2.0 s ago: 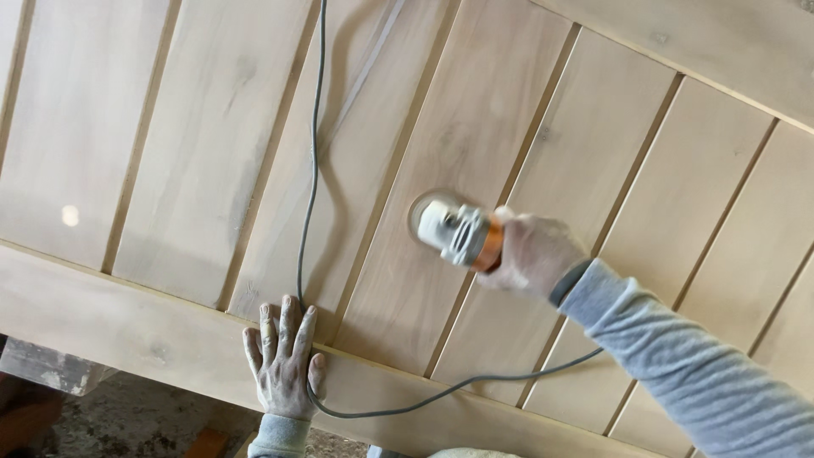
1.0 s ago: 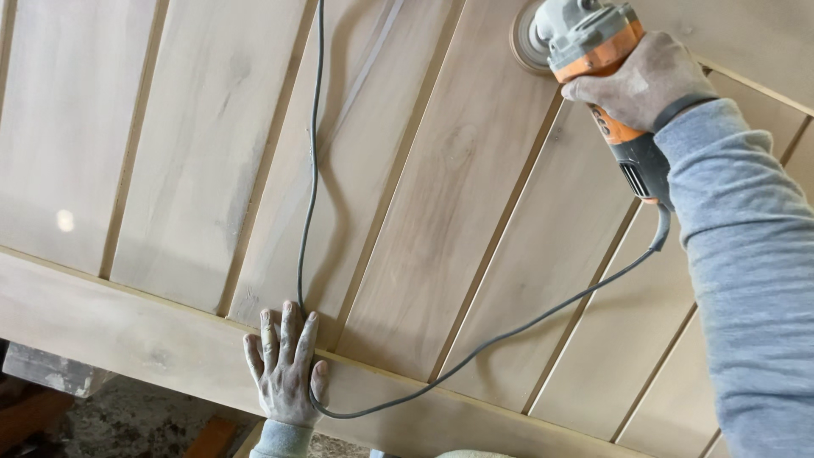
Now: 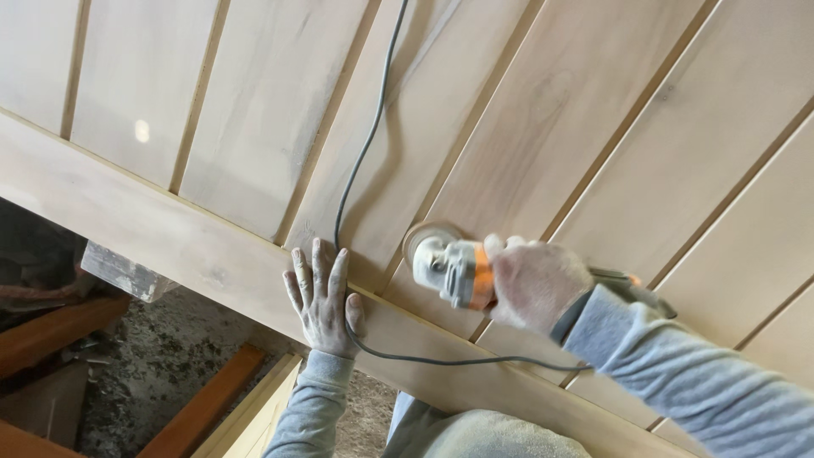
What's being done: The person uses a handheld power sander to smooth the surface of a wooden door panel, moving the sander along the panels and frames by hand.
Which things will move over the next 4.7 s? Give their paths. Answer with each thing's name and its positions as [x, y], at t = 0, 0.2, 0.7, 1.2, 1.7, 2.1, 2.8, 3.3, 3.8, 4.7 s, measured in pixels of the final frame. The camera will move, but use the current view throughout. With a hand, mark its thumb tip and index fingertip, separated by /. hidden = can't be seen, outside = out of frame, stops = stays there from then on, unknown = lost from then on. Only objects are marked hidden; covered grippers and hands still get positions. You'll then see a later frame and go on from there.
orange and grey power sander: [478, 276] [539, 198] [569, 125] [606, 4] outside outside outside [492, 181] [601, 137] [538, 291]
grey power cord: [340, 254] [346, 253] [310, 181] [319, 149] [317, 152] [318, 155] [315, 152] [317, 152] [369, 161] [345, 228]
left hand: [356, 290]/[342, 248] [364, 282]/[348, 240] [330, 202]/[307, 158] [338, 189]/[317, 141] [336, 188]/[316, 142] [337, 189]/[318, 143] [335, 186]/[316, 141] [331, 184]/[316, 139] [382, 198]/[370, 149] [314, 242]/[354, 206]
right hand: [494, 296]/[507, 252] [533, 230]/[557, 180] [543, 164]/[578, 131] [564, 48]/[609, 17] outside [644, 32]/[696, 10] [599, 26]/outside [480, 217]/[518, 171] [580, 174]/[615, 124] [529, 316]/[565, 281]

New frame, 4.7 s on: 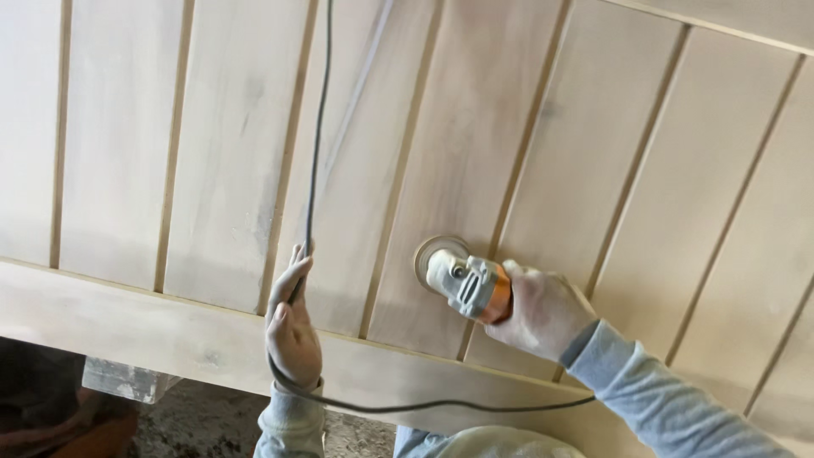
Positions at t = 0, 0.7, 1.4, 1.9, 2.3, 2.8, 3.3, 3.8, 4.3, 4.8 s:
orange and grey power sander: [488, 291] [747, 421] [557, 363] [531, 367] [551, 374] [628, 395] [661, 327] [701, 232] [745, 144] [643, 297]
grey power cord: [301, 280] [355, 382] [383, 376] [399, 379] [402, 385] [400, 389] [414, 390] [440, 400] [438, 413] [435, 421]
left hand: [276, 299]/[307, 260] [378, 397]/[367, 371] [389, 371]/[350, 350] [388, 367]/[357, 352] [388, 368]/[372, 358] [391, 372]/[360, 355] [414, 376]/[381, 342] [439, 381]/[407, 344] [442, 393]/[409, 348] [439, 395]/[405, 347]
right hand: [486, 315]/[509, 276] [711, 444]/[717, 413] [545, 388]/[558, 346] [524, 395]/[537, 356] [544, 402]/[555, 366] [615, 421]/[620, 377] [648, 357]/[654, 312] [684, 265]/[693, 230] [707, 155]/[715, 135] [631, 327]/[638, 288]

